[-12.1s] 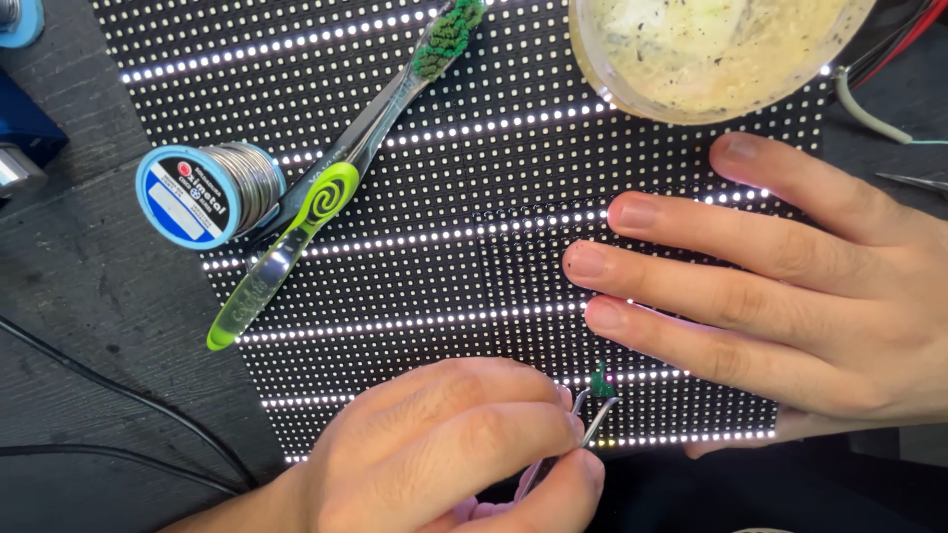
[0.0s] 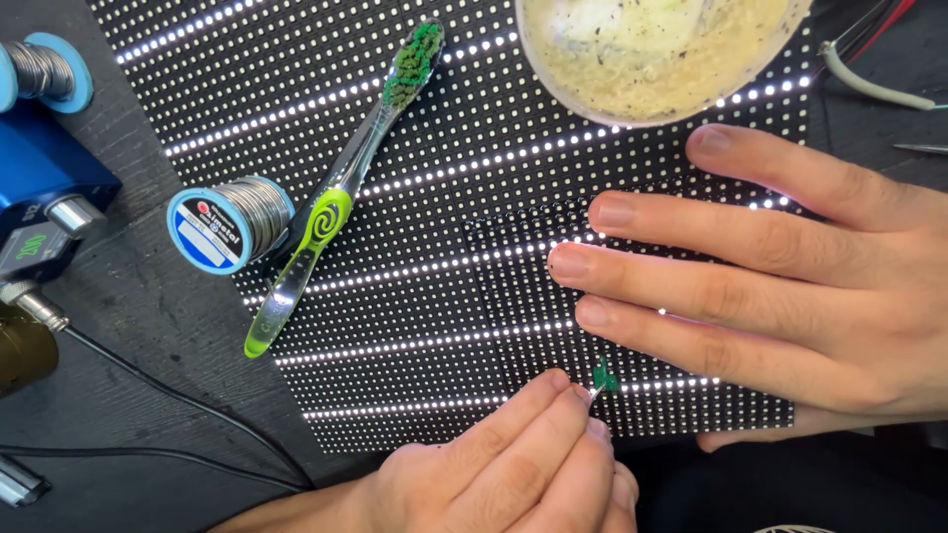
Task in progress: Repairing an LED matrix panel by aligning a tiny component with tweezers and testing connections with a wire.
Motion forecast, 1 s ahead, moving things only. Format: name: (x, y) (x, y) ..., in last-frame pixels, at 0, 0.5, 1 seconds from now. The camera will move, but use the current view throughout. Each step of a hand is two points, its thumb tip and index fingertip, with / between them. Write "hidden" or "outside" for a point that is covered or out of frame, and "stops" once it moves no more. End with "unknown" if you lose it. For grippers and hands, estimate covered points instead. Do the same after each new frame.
left hand: (618, 492)/(614, 447) (615, 486)/(595, 435) (614, 489)/(618, 456)

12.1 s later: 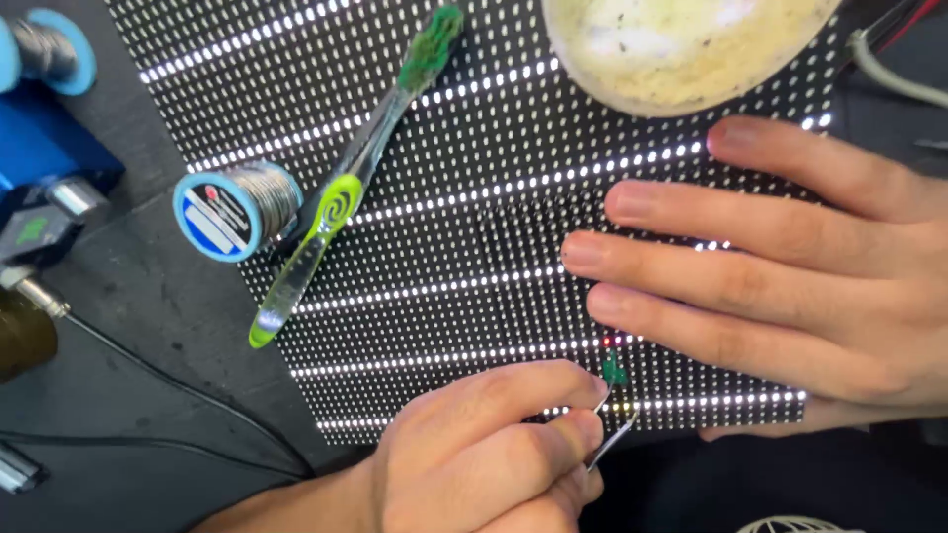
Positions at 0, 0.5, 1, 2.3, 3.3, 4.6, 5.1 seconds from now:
curved silver tweezers with holes: (604, 441) (598, 446) (590, 452) (497, 290) (486, 257) stops
thin test wire with white sleeved ends: (904, 86) (904, 86) (904, 86) outside outside outside outside
left hand: (601, 462)/(573, 465) (583, 456)/(568, 444) (576, 462)/(521, 491) outside outside unknown

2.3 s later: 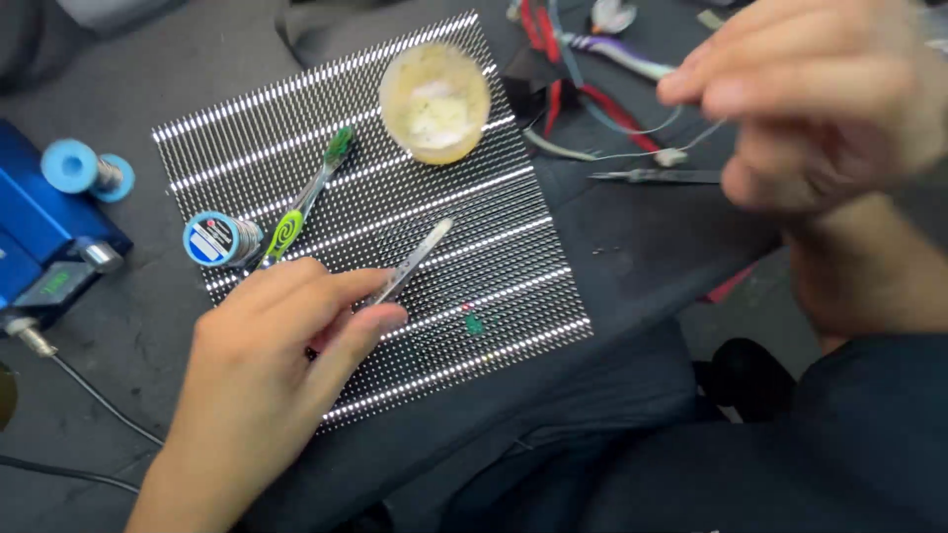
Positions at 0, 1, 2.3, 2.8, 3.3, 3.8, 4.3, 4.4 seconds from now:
curved silver tweezers with holes: (400, 274) (391, 253) stops
thin test wire with white sleeved ends: (630, 152) (659, 150) outside (559, 353) (511, 323) (514, 315) (518, 300) (518, 300)
left hand: (395, 318)/(392, 285) (591, 186)/(593, 193) (540, 455)/(566, 467) (442, 277)/(462, 271) (445, 269)/(449, 270) (458, 263)/(454, 271) stops
right hand: (733, 179)/(715, 93) (780, 110)/(769, 71) (873, 316)/(847, 276) (603, 336)/(596, 324) (535, 327)/(552, 302) (536, 327)/(539, 300) stops

